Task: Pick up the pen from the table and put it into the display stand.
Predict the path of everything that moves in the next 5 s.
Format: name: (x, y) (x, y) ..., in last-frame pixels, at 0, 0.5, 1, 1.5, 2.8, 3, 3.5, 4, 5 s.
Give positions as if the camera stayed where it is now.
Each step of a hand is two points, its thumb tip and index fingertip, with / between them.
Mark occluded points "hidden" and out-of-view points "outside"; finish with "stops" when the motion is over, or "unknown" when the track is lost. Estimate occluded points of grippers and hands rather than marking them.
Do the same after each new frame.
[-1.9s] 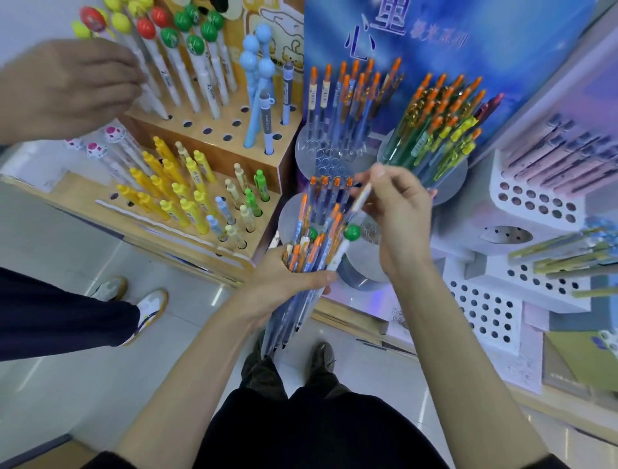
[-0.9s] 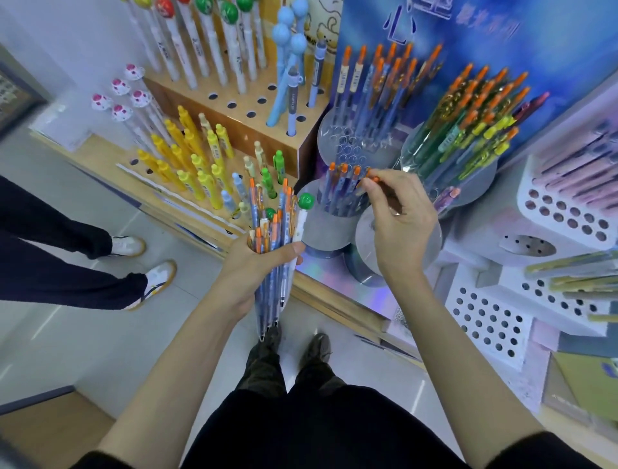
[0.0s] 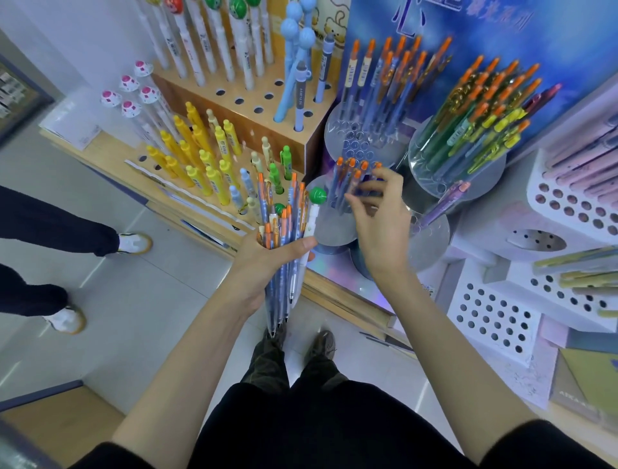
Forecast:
bunch of assorted pens: (283, 257) (294, 273) (295, 274) (276, 253) (269, 231) (268, 230) (268, 228) (248, 204) (142, 113)
blue pen with orange top: hidden (317, 240) (347, 212) (391, 189) (365, 191) (362, 198) (358, 194) hidden hidden
white pen with green ball top: (307, 242) (321, 256) (330, 263) (297, 244) (293, 223) (292, 222) (292, 221) (283, 194) (237, 55)
left hand: (313, 242)/(305, 231) (330, 260)/(319, 236) (333, 268)/(325, 260) (305, 236)/(298, 225) (301, 216)/(296, 203) (300, 215)/(295, 203) (299, 214)/(294, 198) (285, 183)/(279, 172) (175, 83)/(167, 81)
right hand: (349, 192)/(368, 174) (323, 218)/(331, 226) (364, 180)/(361, 185) (396, 171)/(406, 174) (361, 184)/(377, 193) (351, 193)/(366, 188) (354, 194)/(373, 185) (290, 153)/(289, 157) (216, 38)/(220, 51)

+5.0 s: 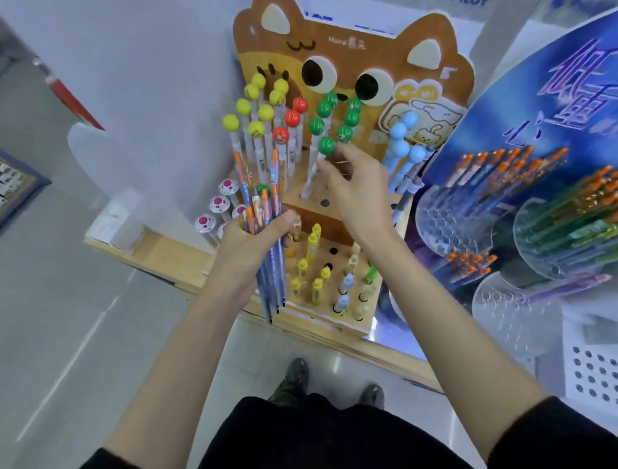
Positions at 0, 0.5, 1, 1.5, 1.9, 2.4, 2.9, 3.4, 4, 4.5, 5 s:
bunch of assorted pens: (266, 248) (263, 248) (288, 281) (292, 287) (345, 306) (350, 301) (350, 295) (349, 302) (305, 277) (267, 245) (263, 241)
blue pen with orange top: hidden hidden (326, 237) (406, 250) (465, 278) (444, 278) (440, 274) hidden hidden hidden hidden
white pen with green ball top: (269, 242) (268, 244) (297, 271) (305, 283) (353, 303) (359, 298) (359, 293) (358, 300) (333, 253) (350, 171) (337, 157)
left hand: (294, 212)/(290, 213) (290, 224)/(293, 219) (314, 253)/(321, 247) (322, 267)/(324, 260) (374, 294)/(379, 282) (381, 289)/(382, 277) (382, 283)/(382, 272) (385, 286)/(374, 280) (328, 243)/(334, 238) (299, 214)/(299, 212) (293, 209)/(292, 205)
right hand: (321, 160)/(323, 170) (313, 165)/(323, 163) (331, 207)/(327, 218) (428, 208)/(411, 220) (473, 270)/(488, 258) (449, 276)/(447, 262) (436, 281)/(431, 264) (417, 252)/(422, 227) (343, 229)/(347, 215) (367, 138)/(379, 123) (348, 128)/(359, 111)

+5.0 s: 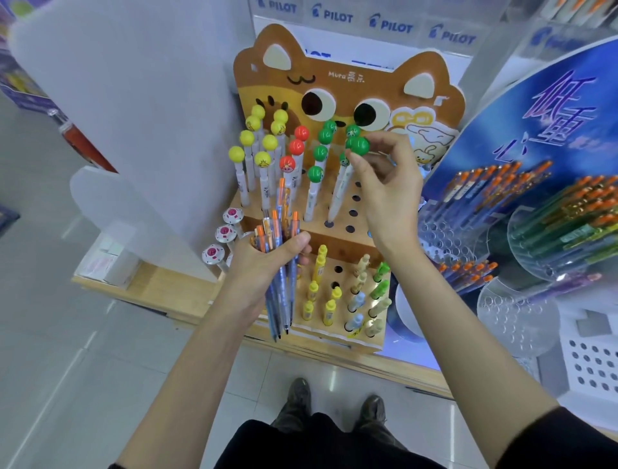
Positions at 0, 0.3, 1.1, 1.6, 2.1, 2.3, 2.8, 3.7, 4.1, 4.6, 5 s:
bunch of assorted pens: (279, 269) (279, 270) (325, 303) (370, 326) (379, 337) (381, 341) (385, 343) (398, 342) (395, 340) (390, 335) (397, 337)
white pen with green ball top: (344, 182) (340, 197) stops
blue pen with orange top: hidden hidden (348, 291) (469, 307) (477, 300) (466, 299) (439, 289) hidden hidden hidden hidden
blue pen with orange top: hidden hidden hidden hidden hidden hidden (395, 308) (461, 311) (499, 297) (488, 299) (473, 299)
left hand: (307, 235)/(305, 231) (305, 233)/(303, 230) (363, 278)/(364, 265) (405, 290)/(398, 299) (395, 290)/(401, 308) (398, 296)/(405, 314) (402, 299)/(408, 314) (414, 299)/(433, 309) (416, 289)/(418, 309) (407, 292)/(417, 304) (419, 293)/(424, 303)
right hand: (353, 155)/(364, 139) (346, 181)/(354, 171) (353, 253)/(352, 257) (491, 281)/(490, 288) (498, 293)/(504, 298) (481, 294)/(482, 297) (439, 282)/(444, 279) (471, 287)/(484, 298) (500, 281)/(500, 288) (492, 297)/(497, 309) (478, 297)/(475, 300)

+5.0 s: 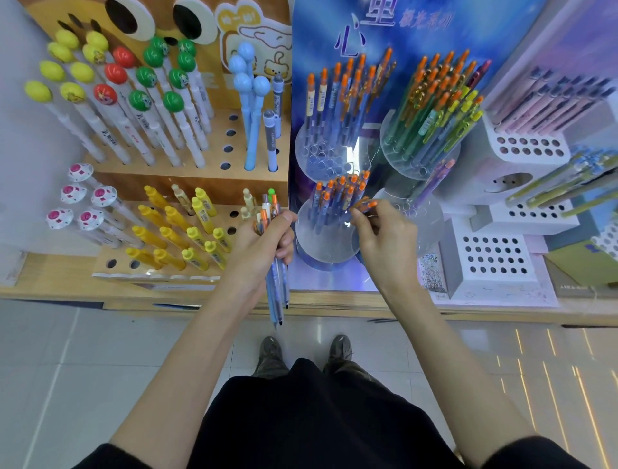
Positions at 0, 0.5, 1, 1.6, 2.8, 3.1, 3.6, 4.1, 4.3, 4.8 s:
bunch of assorted pens: (274, 261) (270, 264) (273, 266) (300, 270) (291, 268) (291, 254) (277, 261) (272, 260) (271, 260) (270, 268)
blue pen with orange top: (353, 212) (349, 208) (341, 209) hidden hidden hidden hidden hidden hidden hidden
blue pen with orange top: hidden hidden hidden (321, 257) (382, 212) (377, 214) (360, 219) (348, 219) (352, 222) (339, 217)
white pen with gray clicker: hidden hidden hidden (308, 248) (297, 232) (296, 228) (281, 233) (276, 235) (275, 235) (276, 241)
light blue pen with white clicker: hidden hidden hidden (292, 284) (291, 281) (292, 266) (277, 273) (271, 272) (272, 273) (268, 278)
left hand: (291, 214)/(295, 223) (287, 215)/(293, 223) (287, 229)/(282, 222) (329, 226)/(333, 219) (297, 224)/(305, 228) (294, 210)/(299, 208) (281, 214)/(282, 210) (276, 216)/(277, 212) (275, 216)/(279, 212) (275, 222)/(279, 218)
right hand: (356, 209)/(357, 213) (350, 201)/(353, 211) (334, 212)/(343, 217) (328, 207)/(329, 228) (390, 200)/(388, 199) (383, 202)/(379, 202) (363, 208)/(360, 206) (346, 212)/(345, 209) (352, 215)/(349, 211) (338, 214)/(341, 211)

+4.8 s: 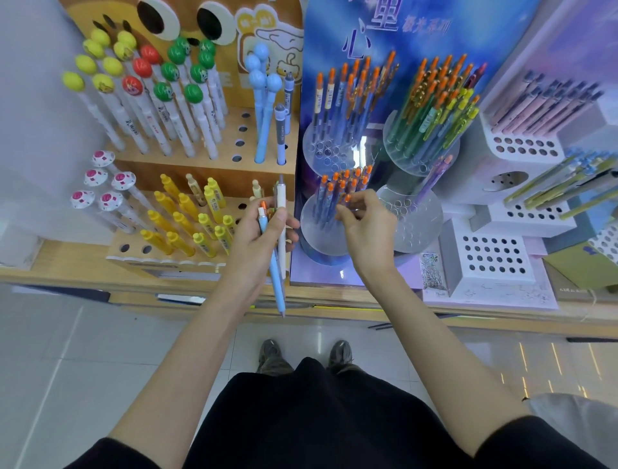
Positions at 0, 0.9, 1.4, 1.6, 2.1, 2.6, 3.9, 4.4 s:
white pen with gray clicker: (282, 226) (332, 224) (330, 223) (322, 224) (350, 223) (374, 210) (347, 207) (348, 202)
blue pen with orange top: hidden (282, 266) (280, 246) (282, 253) (296, 246) (338, 200) (316, 204) (320, 199)
light blue pen with white clicker: (273, 261) (274, 266) (268, 257) (270, 260) (273, 252) (254, 213) (248, 218) (254, 217)
left hand: (282, 208)/(285, 205) (277, 208)/(295, 216) (271, 207)/(299, 215) (287, 218)/(300, 214) (294, 215)/(302, 217) (268, 189)/(265, 186) (260, 196)/(255, 193) (270, 195)/(265, 193)
right hand: (341, 206)/(344, 203) (342, 183)/(331, 196) (298, 204)/(295, 201) (292, 209)/(290, 215) (325, 203)/(329, 208) (348, 192)/(352, 198) (326, 192)/(336, 209) (325, 191)/(332, 201)

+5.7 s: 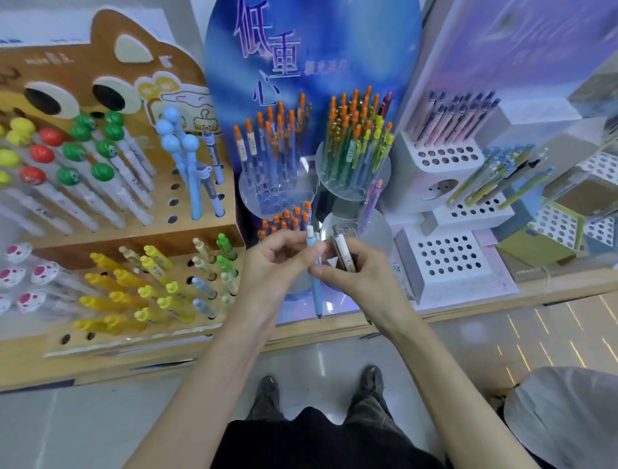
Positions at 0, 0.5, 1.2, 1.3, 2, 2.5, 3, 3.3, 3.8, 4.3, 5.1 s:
white pen with gray clicker: (351, 271) (512, 227) (498, 221) (487, 224) (457, 237) (533, 235) (615, 197) outside outside outside outside
light blue pen with white clicker: (315, 272) (471, 228) (456, 222) (449, 224) (433, 233) stops
left hand: (324, 246)/(320, 242) (428, 259)/(428, 250) (432, 276)/(409, 255) (431, 276)/(408, 255) (431, 273)/(411, 255) (496, 251)/(488, 236) (558, 223)/(576, 219) (591, 192)/(594, 180) (576, 185)/(564, 175) (577, 185)/(575, 177) outside
right hand: (308, 267)/(315, 259) (476, 219)/(483, 228) (459, 217)/(471, 222) (450, 219)/(449, 213) (433, 230)/(433, 227) (516, 210)/(514, 218) (596, 199)/(601, 203) outside outside (609, 142)/(609, 144) outside

